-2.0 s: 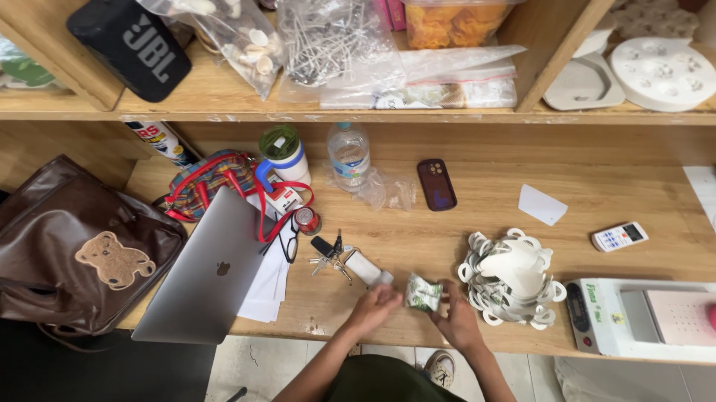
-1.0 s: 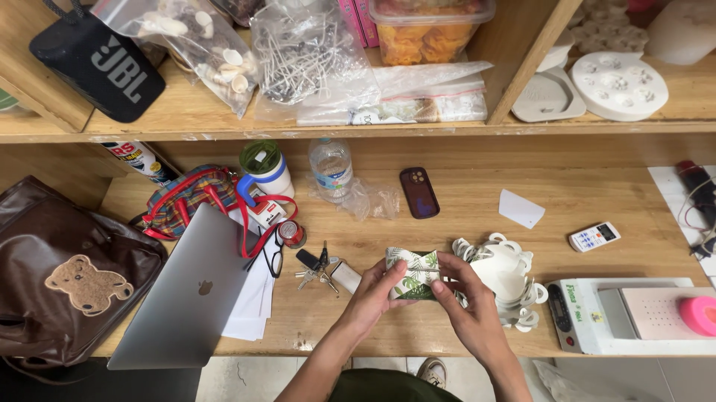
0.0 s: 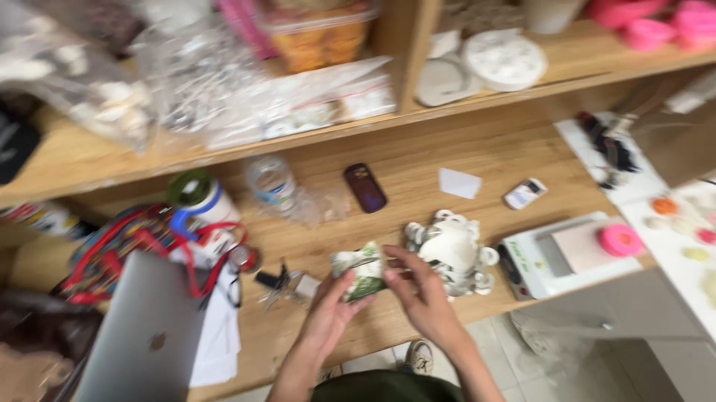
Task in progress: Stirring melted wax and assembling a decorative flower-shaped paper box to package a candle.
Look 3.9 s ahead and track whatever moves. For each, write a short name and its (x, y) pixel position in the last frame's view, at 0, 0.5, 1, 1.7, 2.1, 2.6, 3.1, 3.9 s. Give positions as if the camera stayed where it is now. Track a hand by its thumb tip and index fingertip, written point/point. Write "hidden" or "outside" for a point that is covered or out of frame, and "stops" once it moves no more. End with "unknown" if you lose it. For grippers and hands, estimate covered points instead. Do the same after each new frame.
green leaf-patterned folded gift box: (360, 271) (380, 265) (365, 222) (421, 113) hidden hidden hidden hidden
left hand: (349, 274)/(359, 262) (375, 272)/(377, 255) (318, 264)/(326, 252) (356, 123)/(338, 85) unknown
right hand: (388, 273)/(386, 250) (362, 311)/(396, 239) (358, 261)/(394, 195) (441, 137)/(453, 100) unknown

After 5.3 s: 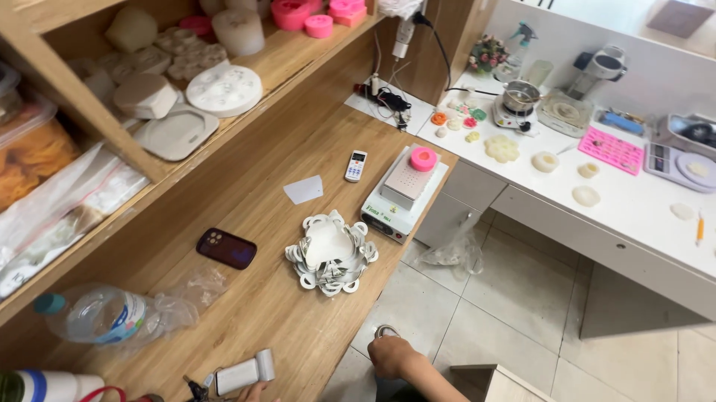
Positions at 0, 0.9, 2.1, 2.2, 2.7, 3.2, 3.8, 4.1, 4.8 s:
white flower-shaped paper box blank: (329, 245) (329, 245) (329, 245) (319, 229) (332, 215) (381, 183) (393, 202) (398, 214) (389, 225)
right hand: (381, 367)/(379, 366) (426, 370)/(436, 369) (457, 288)/(454, 282) (459, 291)/(456, 285) (452, 275)/(448, 271) (413, 203)/(394, 207) (411, 189)/(399, 194) (420, 200)/(408, 207) (453, 196)/(444, 186)

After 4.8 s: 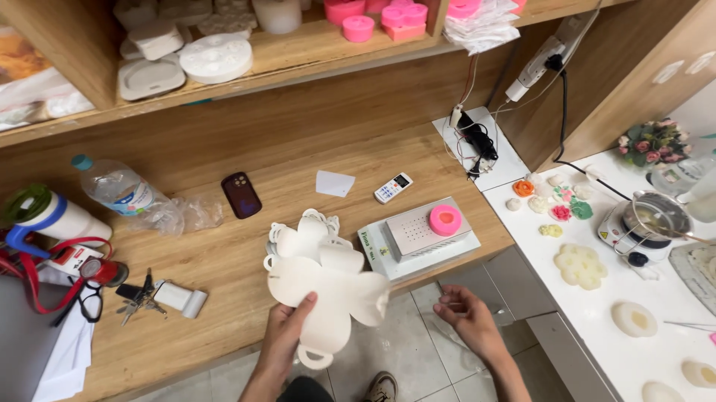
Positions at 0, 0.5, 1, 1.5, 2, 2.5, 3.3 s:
white flower-shaped paper box blank: (328, 290) (356, 317) (367, 285) (376, 277) (371, 284) (429, 297) (498, 333)
left hand: (311, 296)/(322, 299) (337, 304)/(344, 306) (347, 254)/(352, 264) (353, 248)/(357, 258) (363, 256)/(366, 265) (451, 278)/(448, 283) (529, 325)/(521, 316)
right hand: (437, 306)/(443, 286) (428, 239)/(464, 215) (426, 239)/(453, 222) (428, 238)/(455, 220) (459, 264)/(487, 251) (558, 322)/(562, 317) (647, 336)/(620, 308)

